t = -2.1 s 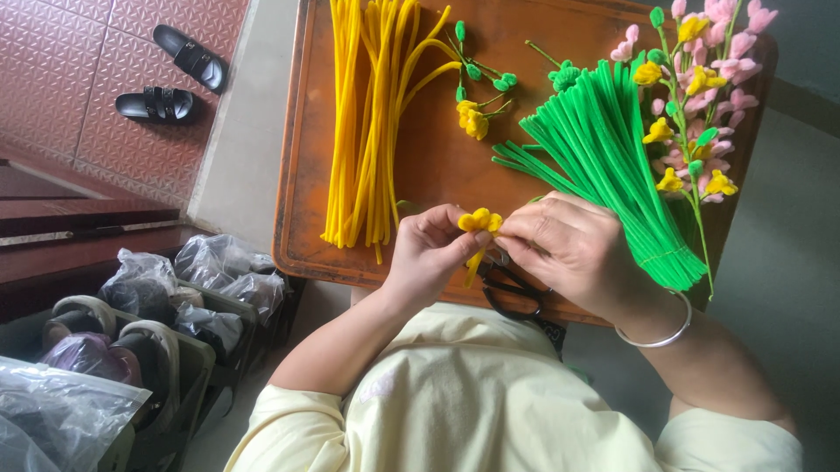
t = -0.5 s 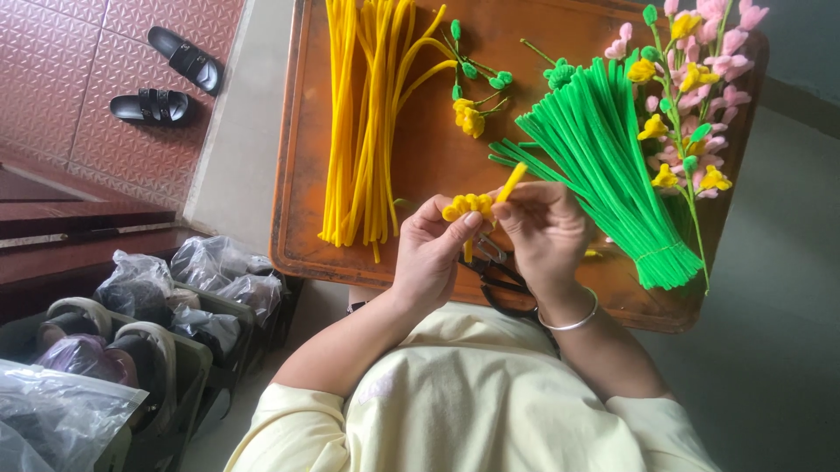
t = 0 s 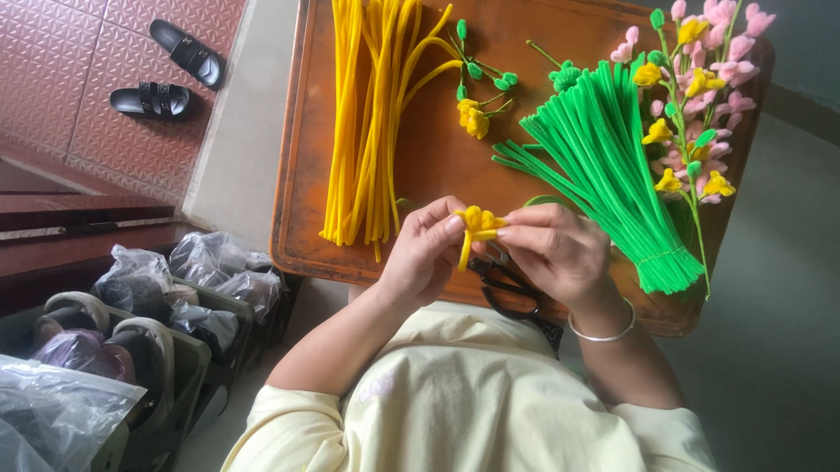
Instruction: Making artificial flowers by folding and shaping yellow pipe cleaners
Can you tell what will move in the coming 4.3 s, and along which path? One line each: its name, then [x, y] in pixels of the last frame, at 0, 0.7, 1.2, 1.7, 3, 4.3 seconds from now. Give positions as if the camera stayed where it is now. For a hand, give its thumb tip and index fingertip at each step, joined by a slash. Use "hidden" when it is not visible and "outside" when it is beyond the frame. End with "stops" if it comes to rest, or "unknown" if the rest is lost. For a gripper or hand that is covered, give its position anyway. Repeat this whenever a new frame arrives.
yellow pipe cleaner flower: [479, 222] [482, 233] [479, 227] [474, 227] [483, 235] [478, 296]
left hand: [461, 218]/[473, 223] [502, 250]/[492, 239] [492, 241]/[484, 234] [487, 243]/[479, 238] [490, 234]/[482, 227] [478, 294]/[476, 297]
right hand: [501, 231]/[496, 237] [505, 231]/[514, 228] [502, 233]/[505, 225] [499, 237]/[489, 240] [498, 223]/[493, 228] [488, 305]/[498, 303]

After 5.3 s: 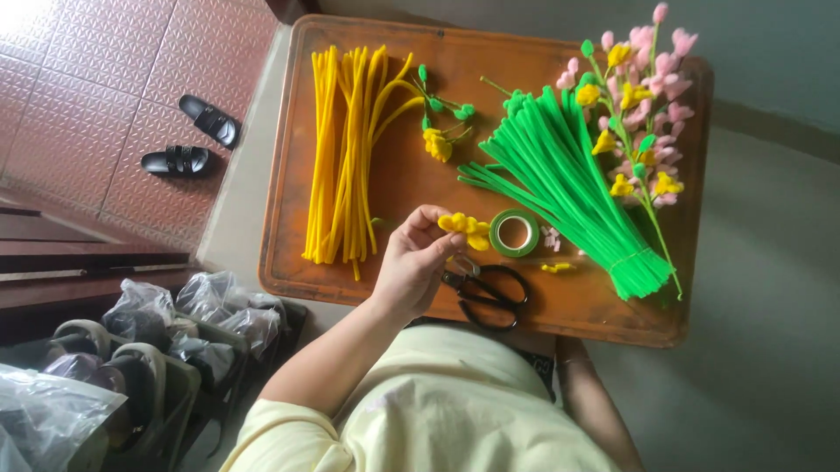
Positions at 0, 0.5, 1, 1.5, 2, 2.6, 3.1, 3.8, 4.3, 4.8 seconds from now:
yellow pipe cleaner flower: [465, 229] [463, 225] [475, 254] [466, 278] [465, 271] [462, 267] [465, 267] [462, 279] [462, 277] [454, 286]
left hand: [469, 237]/[459, 218] [462, 229]/[453, 219] [462, 248]/[462, 238] [464, 291]/[465, 273] [453, 281]/[454, 256] [463, 288]/[462, 265] [453, 280]/[461, 263] [459, 287]/[462, 275] [457, 282]/[462, 271] [456, 293]/[459, 278]
right hand: [553, 320]/[546, 322] [557, 348]/[554, 347] [491, 327]/[521, 275] [468, 289]/[474, 284] [475, 284]/[470, 281] [462, 286]/[474, 254] [465, 280]/[483, 255] [456, 287]/[452, 286] [467, 300]/[462, 289] [455, 313]/[460, 286]

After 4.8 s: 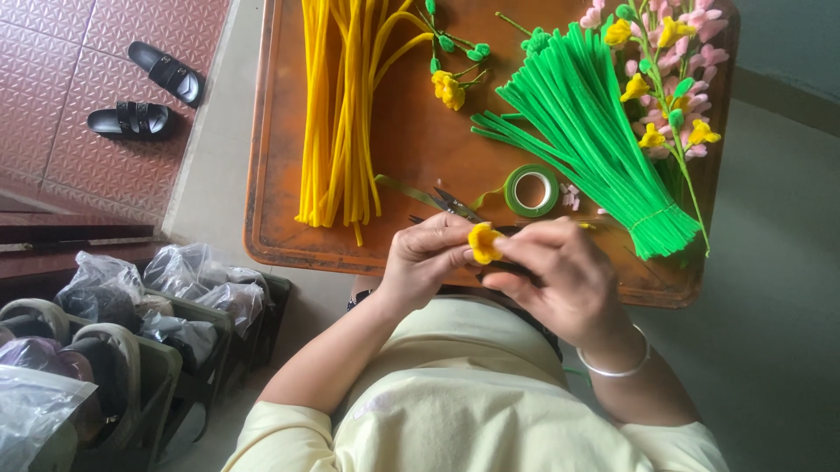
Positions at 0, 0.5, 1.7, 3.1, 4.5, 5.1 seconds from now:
yellow pipe cleaner flower: [484, 243] [479, 257] [424, 233] [489, 258] [486, 261] [478, 261]
small pink pipe cleaner piece: hidden hidden [582, 202] hidden hidden [480, 263]
left hand: [480, 253]/[484, 236] [475, 252]/[484, 241] [414, 232]/[423, 220] [478, 258]/[480, 246] [475, 251]/[475, 244] [473, 253]/[476, 246]
right hand: [492, 272]/[500, 241] [478, 267]/[480, 239] [589, 210]/[590, 213] [500, 252]/[499, 254] [485, 266]/[488, 234] [479, 284]/[489, 233]

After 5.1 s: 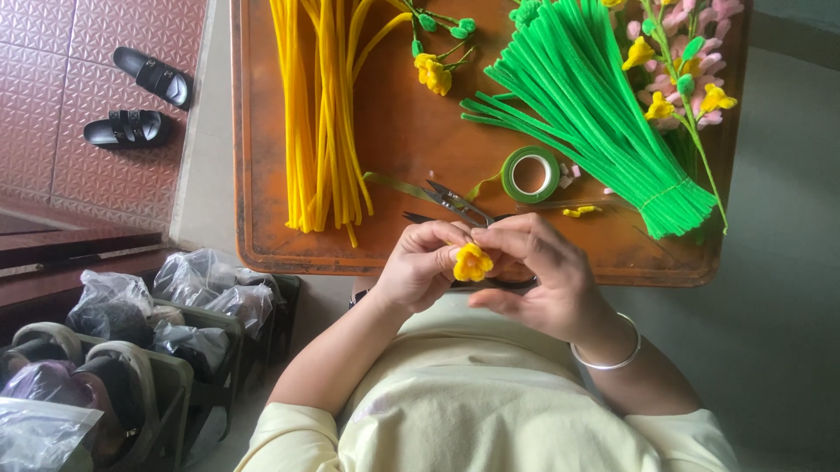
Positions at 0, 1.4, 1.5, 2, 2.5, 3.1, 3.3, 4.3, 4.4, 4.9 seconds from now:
left hand: [467, 250]/[470, 243] [470, 256]/[472, 246] [469, 254]/[471, 246] [473, 255]/[475, 242] [472, 255]/[476, 237] [472, 250]/[473, 238] [473, 253]/[472, 244] [475, 267]/[473, 261] [469, 265]/[468, 252] [475, 257]/[475, 249]
right hand: [471, 290]/[478, 235] [493, 246]/[485, 246] [492, 247]/[486, 246] [493, 252]/[485, 254] [493, 246]/[485, 245] [477, 269]/[475, 230] [482, 265]/[478, 241] [487, 261]/[492, 258] [488, 256]/[492, 253] [484, 261]/[475, 261]

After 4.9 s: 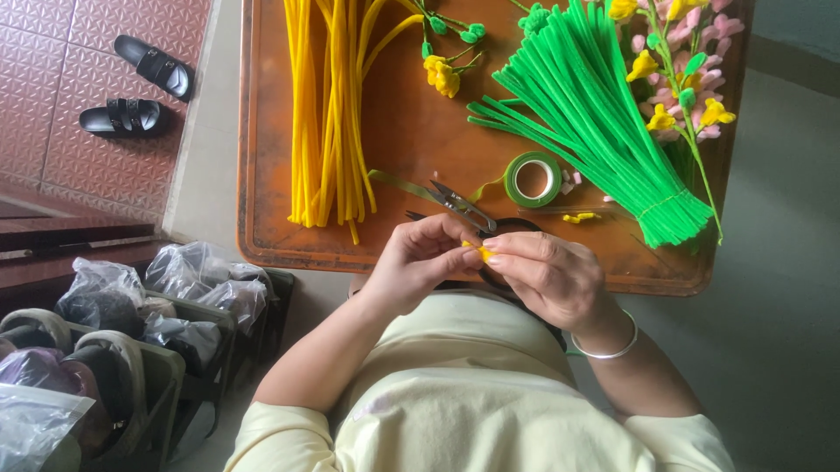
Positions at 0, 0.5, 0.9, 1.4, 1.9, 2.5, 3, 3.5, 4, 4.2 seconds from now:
yellow pipe cleaner flower: [482, 252] [490, 248] [493, 245] [466, 256] [480, 269] [478, 267] [472, 249] [481, 251] stops
left hand: [481, 257]/[481, 249] [475, 250]/[471, 243] [481, 250]/[479, 245] [460, 250]/[463, 246] [472, 265]/[473, 252] [473, 260]/[472, 251] [486, 255]/[482, 245] [486, 259]/[477, 254] [482, 248]/[480, 252] [484, 254]/[482, 253]
right hand: [493, 260]/[484, 260] [490, 281]/[509, 227] [491, 256]/[495, 240] [486, 274]/[495, 243] [487, 269]/[479, 251] [477, 277]/[475, 239] [489, 262]/[483, 255] [491, 266]/[485, 265] [493, 277]/[478, 274] [496, 273]/[481, 268]

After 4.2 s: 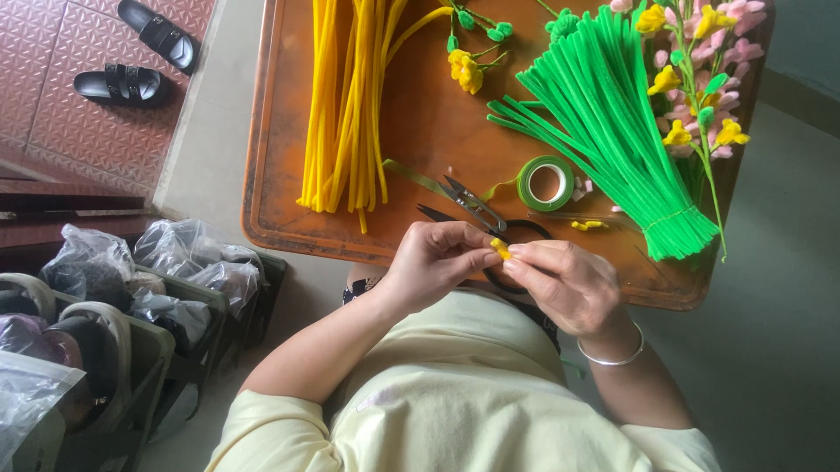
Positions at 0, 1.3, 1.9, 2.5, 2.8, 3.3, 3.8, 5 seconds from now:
yellow pipe cleaner flower: [501, 249] [512, 269] [512, 266] [513, 266] [518, 274] [518, 271] [507, 265] [504, 260]
left hand: [499, 253]/[497, 252] [502, 273]/[506, 268] [508, 269]/[501, 266] [515, 271]/[510, 265] [516, 281]/[516, 271] [500, 286]/[499, 276] [500, 269]/[501, 265] [494, 256]/[500, 241]
right hand: [518, 272]/[502, 266] [512, 272]/[520, 266] [512, 270]/[517, 270] [523, 271]/[514, 274] [521, 276]/[527, 271] [520, 271]/[525, 268] [516, 272]/[522, 268] [505, 271]/[511, 247]

